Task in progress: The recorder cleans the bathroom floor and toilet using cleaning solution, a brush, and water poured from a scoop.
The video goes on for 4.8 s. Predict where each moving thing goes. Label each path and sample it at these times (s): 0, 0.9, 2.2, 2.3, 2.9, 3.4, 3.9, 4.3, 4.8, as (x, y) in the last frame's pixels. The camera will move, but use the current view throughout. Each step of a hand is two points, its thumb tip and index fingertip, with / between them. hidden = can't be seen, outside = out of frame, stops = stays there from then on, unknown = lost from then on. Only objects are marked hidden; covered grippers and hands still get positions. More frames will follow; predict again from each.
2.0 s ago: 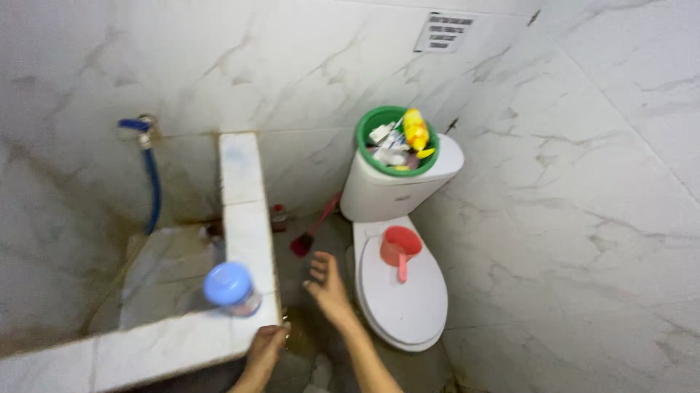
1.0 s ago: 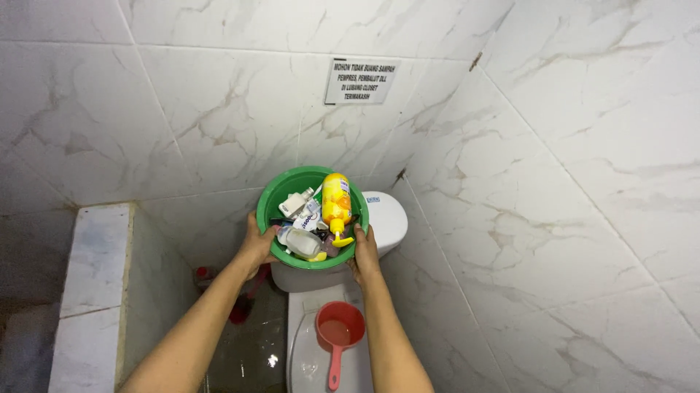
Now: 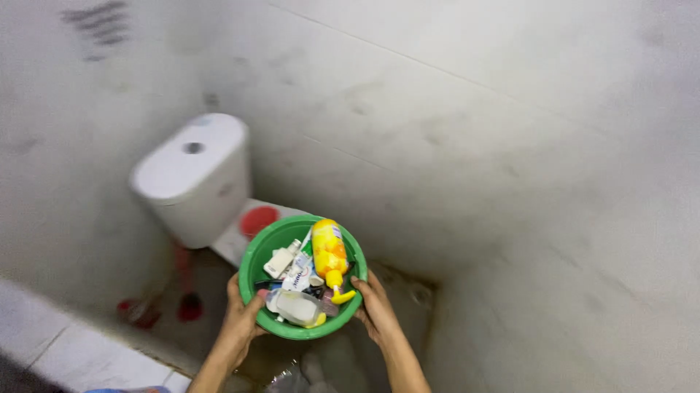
green plastic basin of toiletries: (303, 277) outside outside outside outside outside outside outside outside
left hand: (265, 287)/(245, 274) outside outside outside outside outside outside outside outside
right hand: (355, 278)/(352, 265) outside outside outside outside outside outside outside outside

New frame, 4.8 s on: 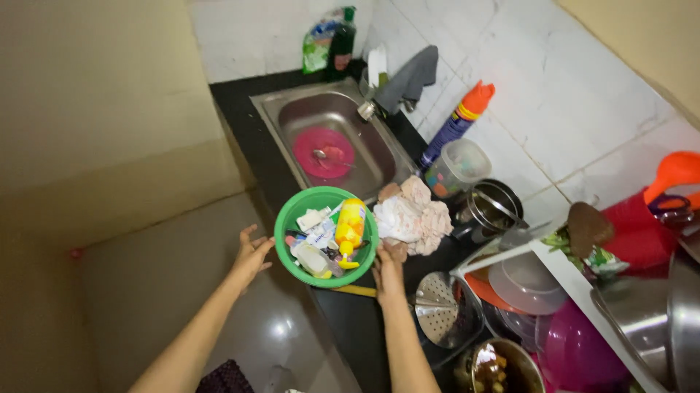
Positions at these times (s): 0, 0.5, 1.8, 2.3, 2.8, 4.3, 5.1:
left hand: (273, 240)/(255, 226) (270, 257)/(262, 240) unknown
right hand: (380, 249)/(380, 240) (382, 256)/(387, 243) outside unknown

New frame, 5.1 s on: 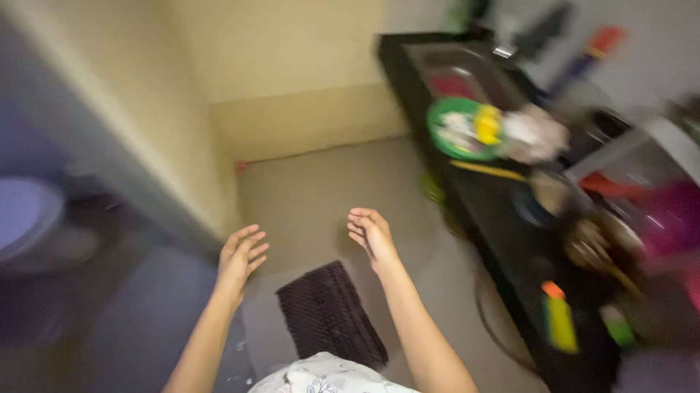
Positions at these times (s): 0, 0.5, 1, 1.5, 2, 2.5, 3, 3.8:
yellow scrub brush: (561, 324) (561, 324) (561, 324) (488, 196) (501, 183) (499, 179) (501, 172) (502, 155)
small orange cap: (552, 289) (552, 289) (552, 289) (552, 289) (526, 231) (507, 189) (493, 157) (486, 123)
left hand: (251, 236)/(256, 227) (417, 185)/(421, 182) (449, 208)/(454, 205) (448, 210)/(459, 204) (447, 206)/(465, 202) (444, 202)/(462, 197) (444, 196)/(463, 187) (433, 170)/(446, 159)
right hand: (360, 220)/(354, 212) (485, 235)/(483, 228) (492, 250)/(491, 246) (448, 230)/(469, 234) (460, 227)/(477, 217) (458, 223)/(476, 220) (459, 219)/(480, 217) (459, 197)/(465, 199)

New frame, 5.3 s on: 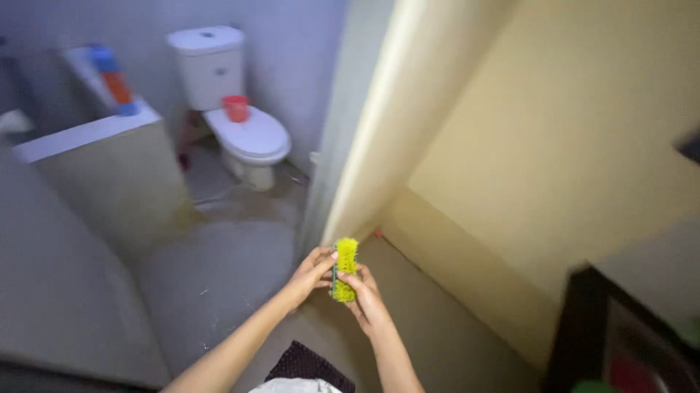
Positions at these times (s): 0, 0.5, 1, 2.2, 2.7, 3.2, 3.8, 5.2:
yellow scrub brush: (345, 270) (230, 231) (173, 192) (117, 135) (128, 89) (91, 99) (80, 107) (73, 89)
left hand: (333, 255)/(334, 250) (216, 224)/(214, 216) (166, 188)/(153, 185) (107, 139)/(100, 135) (120, 90)/(113, 91) (85, 107)/(79, 109) (76, 115)/(69, 120) (73, 100)/(54, 91)
right hand: (342, 273)/(346, 263) (227, 234)/(233, 226) (174, 194)/(181, 189) (128, 144)/(121, 123) (142, 95)/(132, 76) (102, 96)/(92, 82) (91, 103)/(79, 93) (94, 87)/(85, 80)

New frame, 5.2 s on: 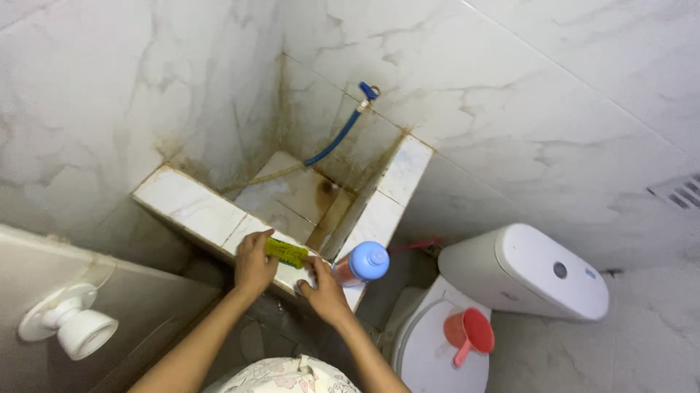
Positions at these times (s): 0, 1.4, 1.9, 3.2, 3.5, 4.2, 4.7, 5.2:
pink water scoop: (469, 332) (473, 331) (501, 335) hidden outside hidden hidden hidden
left hand: (273, 257)/(271, 230) (466, 356)/(453, 336) (499, 368)/(483, 350) unknown
right hand: (300, 283)/(309, 255) (474, 355)/(468, 353) (510, 388)/(503, 375) unknown

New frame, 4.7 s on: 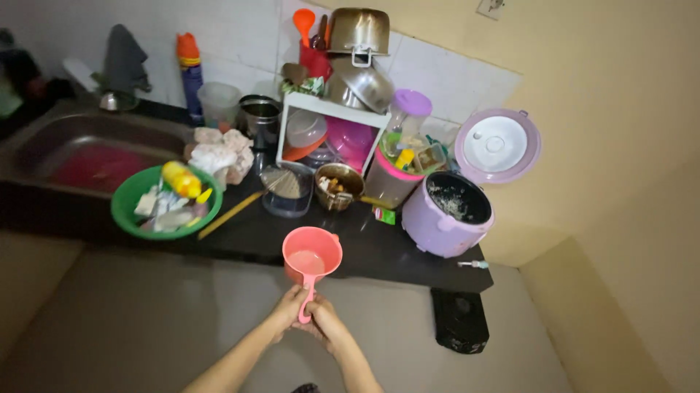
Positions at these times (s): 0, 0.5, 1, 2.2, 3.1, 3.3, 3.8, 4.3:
pink water scoop: (312, 258) (329, 229) (335, 250) hidden hidden hidden hidden hidden
left hand: (307, 285)/(315, 292) (324, 254)/(331, 260) (327, 272)/(335, 280) outside unknown
right hand: (306, 310)/(300, 294) (323, 270)/(316, 263) (334, 289)/(326, 283) outside unknown

